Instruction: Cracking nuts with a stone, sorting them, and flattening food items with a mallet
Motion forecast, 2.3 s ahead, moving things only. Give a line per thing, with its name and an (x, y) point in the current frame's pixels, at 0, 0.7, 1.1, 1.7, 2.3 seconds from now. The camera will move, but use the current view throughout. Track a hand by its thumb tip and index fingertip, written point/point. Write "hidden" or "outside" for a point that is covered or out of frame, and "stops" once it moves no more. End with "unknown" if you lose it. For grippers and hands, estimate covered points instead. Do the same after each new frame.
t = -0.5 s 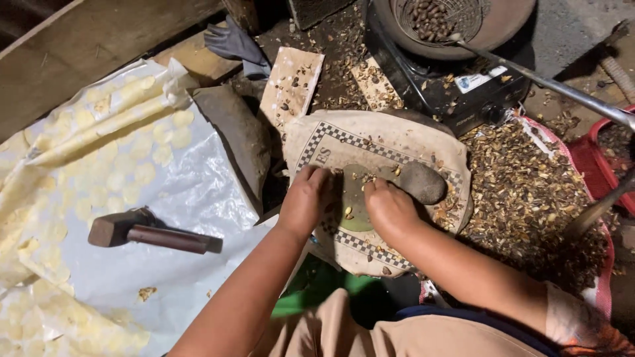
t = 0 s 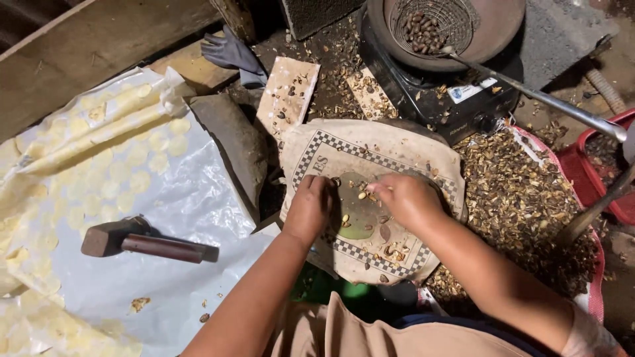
handful of shelled nut kernels: hidden (344, 213) (344, 234) (191, 280) (58, 321)
left hand: (326, 197)/(329, 186) (340, 207)/(341, 210) (345, 214)/(352, 222) (154, 339)/(178, 326) (46, 305)/(51, 306)
right hand: (378, 194)/(377, 196) (370, 207)/(367, 201) (378, 217)/(366, 193) (358, 321)/(347, 316) (133, 278)/(137, 247)

